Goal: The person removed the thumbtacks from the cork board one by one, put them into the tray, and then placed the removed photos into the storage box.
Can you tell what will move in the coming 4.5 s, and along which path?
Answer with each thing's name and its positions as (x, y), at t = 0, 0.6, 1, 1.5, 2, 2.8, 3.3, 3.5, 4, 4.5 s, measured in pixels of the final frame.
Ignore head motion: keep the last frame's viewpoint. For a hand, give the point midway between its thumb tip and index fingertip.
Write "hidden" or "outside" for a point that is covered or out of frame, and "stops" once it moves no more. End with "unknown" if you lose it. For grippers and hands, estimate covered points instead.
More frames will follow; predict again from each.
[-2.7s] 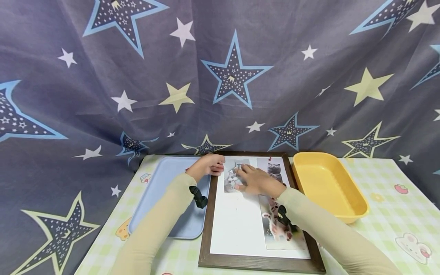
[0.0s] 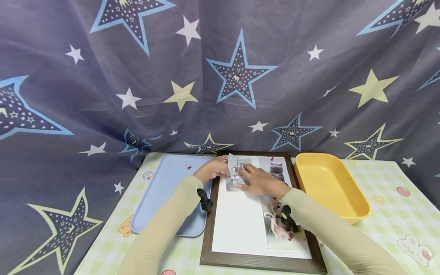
white cat photo: (239, 173) (238, 173) (239, 173) (241, 173) (241, 173) (241, 174) (242, 173) (242, 167) (259, 158) (285, 156)
left hand: (225, 166) (226, 167) (225, 167) (226, 167) (225, 167) (224, 168) (225, 165) (226, 162) (241, 151) (266, 148)

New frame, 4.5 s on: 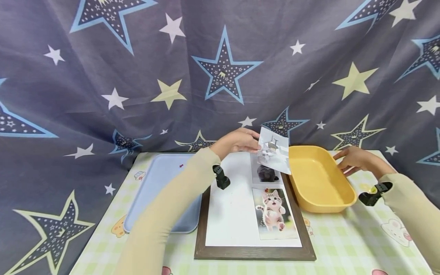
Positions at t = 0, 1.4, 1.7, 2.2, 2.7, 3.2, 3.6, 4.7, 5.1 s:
white cat photo: (274, 150) (295, 164) (297, 166) (299, 168) (300, 169) stops
left hand: (255, 144) (279, 156) (280, 158) (285, 161) (286, 162) stops

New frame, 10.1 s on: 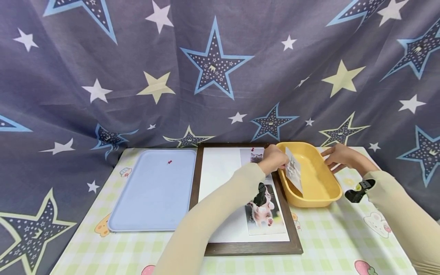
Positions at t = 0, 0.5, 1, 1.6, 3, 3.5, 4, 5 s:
left hand: (277, 161) (278, 160) (280, 156) (276, 150) (266, 152) (251, 162) (242, 144) (246, 148)
right hand: (316, 159) (316, 159) (316, 159) (316, 159) (315, 155) (268, 141) (245, 154) (243, 165)

